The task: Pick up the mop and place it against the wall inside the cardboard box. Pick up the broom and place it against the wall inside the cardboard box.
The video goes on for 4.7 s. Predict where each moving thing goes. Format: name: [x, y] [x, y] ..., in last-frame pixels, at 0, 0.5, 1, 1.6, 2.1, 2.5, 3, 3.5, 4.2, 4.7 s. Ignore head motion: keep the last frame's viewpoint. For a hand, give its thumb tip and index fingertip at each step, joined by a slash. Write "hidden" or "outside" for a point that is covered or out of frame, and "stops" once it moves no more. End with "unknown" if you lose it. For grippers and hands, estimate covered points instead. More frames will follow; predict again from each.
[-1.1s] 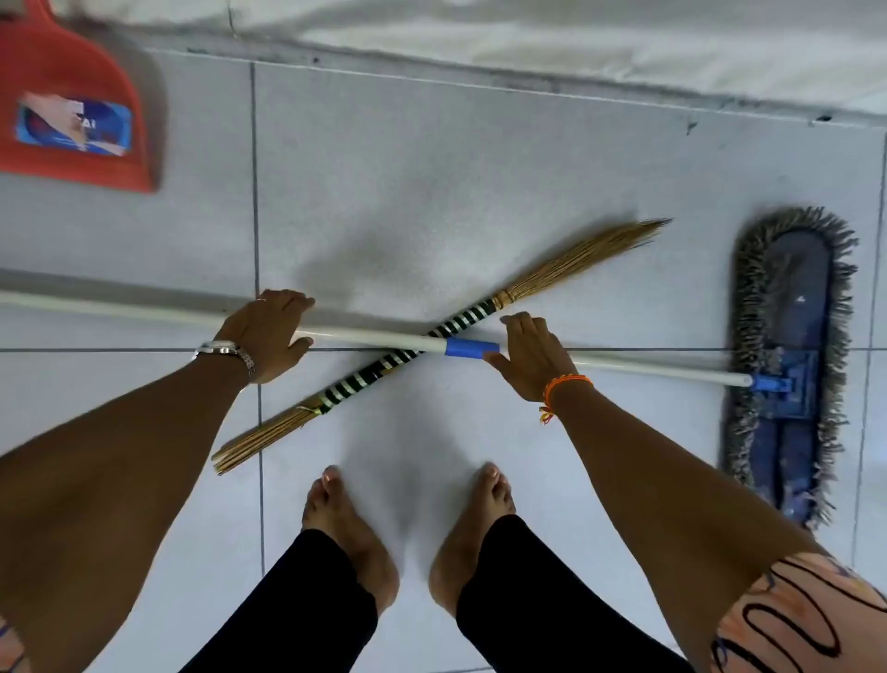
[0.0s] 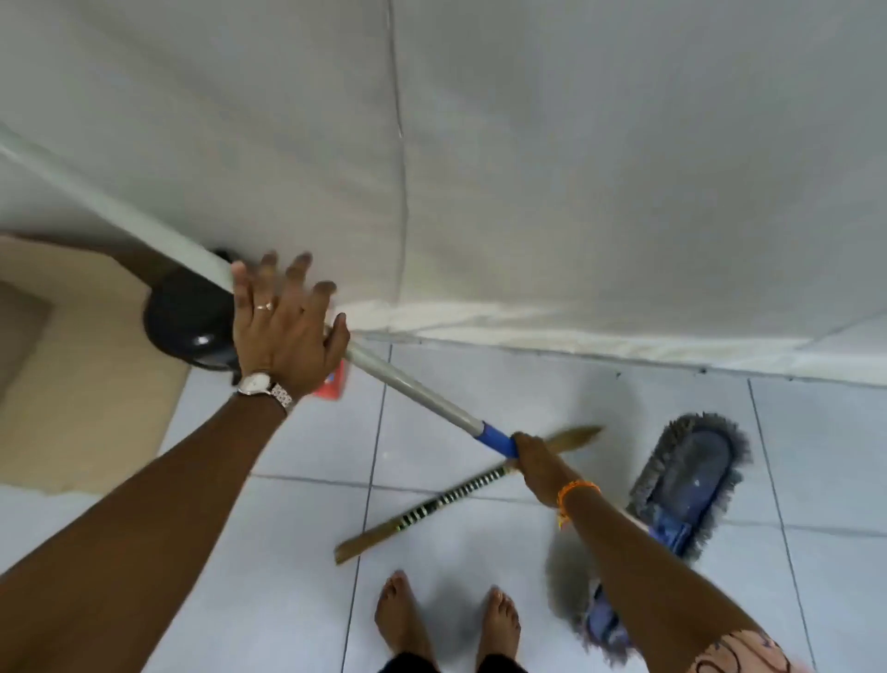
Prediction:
blue flat mop with white handle: [495, 440] [261, 341] hidden outside outside outside outside outside stops
right hand: [508, 451]/[512, 453] [348, 346]/[347, 368] outside outside outside outside outside outside [10, 515]/[54, 492] [312, 635]/[347, 586]

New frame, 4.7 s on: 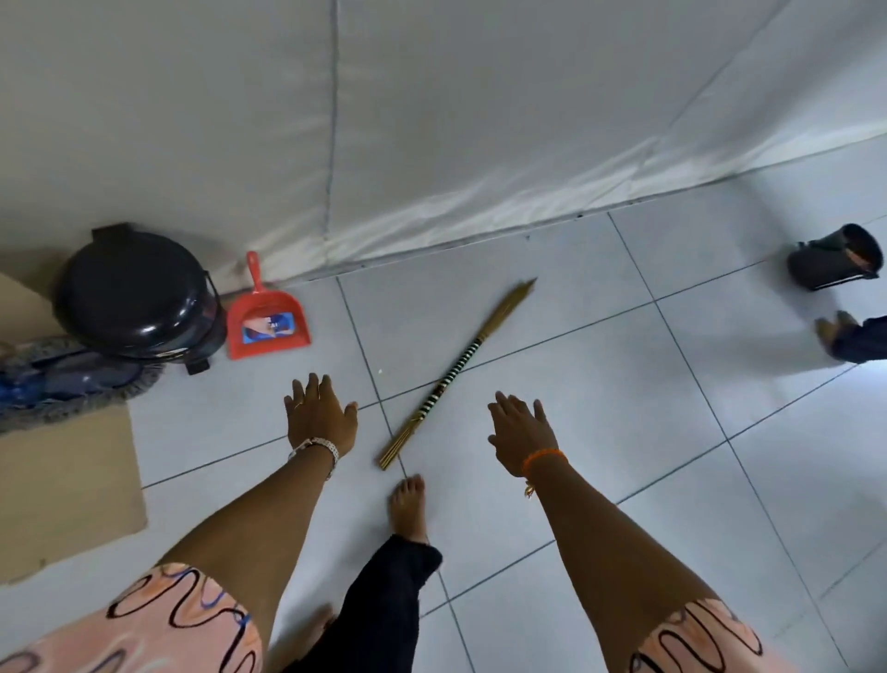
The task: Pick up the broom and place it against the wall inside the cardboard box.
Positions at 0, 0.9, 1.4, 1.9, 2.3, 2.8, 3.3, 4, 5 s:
straw broom with striped handle: [455, 372] [455, 372] [445, 376] [423, 262] outside outside outside outside outside
left hand: [349, 402]/[321, 378] [435, 409]/[419, 397] [412, 403]/[410, 392] [374, 195]/[301, 175] unknown
right hand: [490, 433]/[492, 400] [480, 364]/[468, 350] [468, 358]/[459, 354] [441, 278]/[431, 266] [38, 293]/[21, 245] outside outside outside outside

